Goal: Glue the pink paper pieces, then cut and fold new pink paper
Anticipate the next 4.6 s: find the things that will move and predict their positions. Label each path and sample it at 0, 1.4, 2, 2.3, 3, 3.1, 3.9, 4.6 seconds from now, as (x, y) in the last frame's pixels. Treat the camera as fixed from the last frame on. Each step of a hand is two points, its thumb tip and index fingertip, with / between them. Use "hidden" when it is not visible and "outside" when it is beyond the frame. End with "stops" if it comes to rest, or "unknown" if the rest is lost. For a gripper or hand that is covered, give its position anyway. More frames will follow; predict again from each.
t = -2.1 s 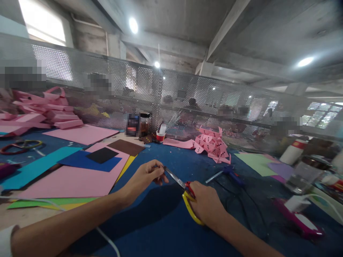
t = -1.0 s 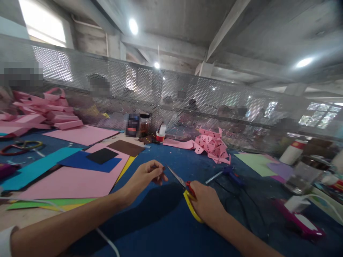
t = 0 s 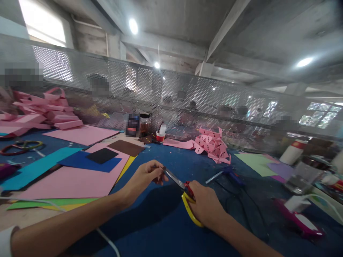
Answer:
red and yellow scissors: (185, 190) (186, 190) (187, 187) (187, 187) (190, 185) (190, 184) (189, 183) (198, 169)
tiny dark paper piece: (163, 169) (165, 170) (163, 169) (163, 170) (156, 161) (156, 159) hidden hidden
left hand: (167, 169)/(164, 171) (167, 169)/(162, 174) (166, 168)/(164, 172) (166, 167)/(164, 172) (158, 160)/(158, 159) (157, 159)/(158, 157) (154, 159)/(157, 162) (157, 164)/(160, 167)
right hand: (188, 195)/(190, 195) (188, 194)/(191, 196) (191, 192)/(191, 194) (190, 191)/(192, 195) (191, 190)/(194, 193) (191, 189)/(195, 193) (189, 187)/(195, 191) (198, 171)/(202, 173)

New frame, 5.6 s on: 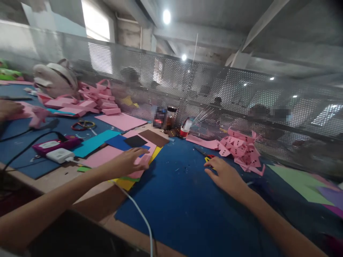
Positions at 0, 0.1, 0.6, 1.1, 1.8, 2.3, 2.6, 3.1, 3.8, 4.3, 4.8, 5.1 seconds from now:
pink paper sheet: (114, 154) (114, 154) (114, 154) (125, 157) (129, 157) (126, 159) (129, 158) (129, 156) (123, 127) (149, 134) (180, 143) (191, 152)
left hand: (149, 166)/(152, 154) (140, 175)/(146, 157) (138, 176)/(143, 163) (134, 160)/(132, 162) (129, 153)/(130, 145) (133, 161)/(135, 160) (132, 160)/(133, 159) (127, 151)/(130, 147) (132, 97)/(131, 85) unknown
right hand: (207, 168)/(205, 166) (206, 174)/(203, 172) (208, 179)/(203, 180) (208, 179)/(204, 180) (209, 177)/(206, 178) (209, 178)/(205, 179) (205, 179)/(203, 180) (207, 178)/(203, 179) (209, 178)/(205, 178) (217, 172)/(224, 151) (244, 169)/(236, 159) (256, 166)/(250, 161)

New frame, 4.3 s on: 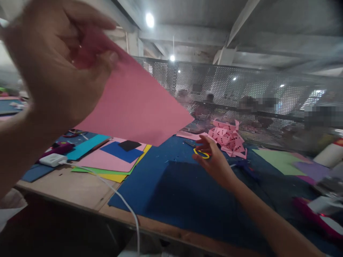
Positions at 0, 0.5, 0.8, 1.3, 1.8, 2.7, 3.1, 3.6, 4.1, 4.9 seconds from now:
pink paper sheet: (134, 131) (163, 135) (170, 140) (178, 153) (179, 196) (169, 186) (174, 178) (203, 163) (207, 169) (183, 186)
right hand: (194, 155)/(200, 137) (213, 148)/(210, 142) (224, 144)/(221, 142) (247, 174)/(245, 172) (211, 243)/(206, 242) (192, 234)/(192, 214) (216, 191)/(209, 187) (243, 176)/(240, 170) (256, 185)/(249, 177) (216, 217)/(202, 210)

